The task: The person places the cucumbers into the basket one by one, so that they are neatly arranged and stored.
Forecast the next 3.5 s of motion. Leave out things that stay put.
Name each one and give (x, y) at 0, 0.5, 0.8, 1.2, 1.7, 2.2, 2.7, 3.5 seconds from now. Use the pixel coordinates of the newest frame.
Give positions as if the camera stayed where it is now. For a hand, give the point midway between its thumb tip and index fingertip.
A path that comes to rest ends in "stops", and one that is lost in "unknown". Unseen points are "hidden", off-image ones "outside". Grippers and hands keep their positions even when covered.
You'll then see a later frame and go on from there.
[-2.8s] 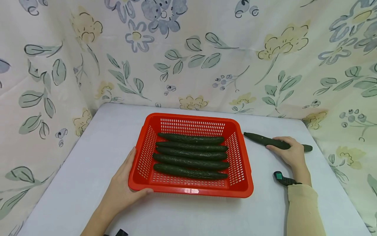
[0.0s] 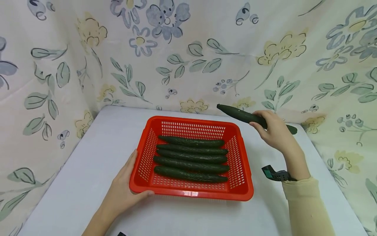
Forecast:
dark green cucumber: (257, 120) (238, 115) (219, 118) (200, 121) (187, 143) (190, 173) (191, 183) (192, 184)
right hand: (252, 120) (234, 116) (214, 119) (195, 123) (180, 146) (185, 176) (183, 185) (192, 164)

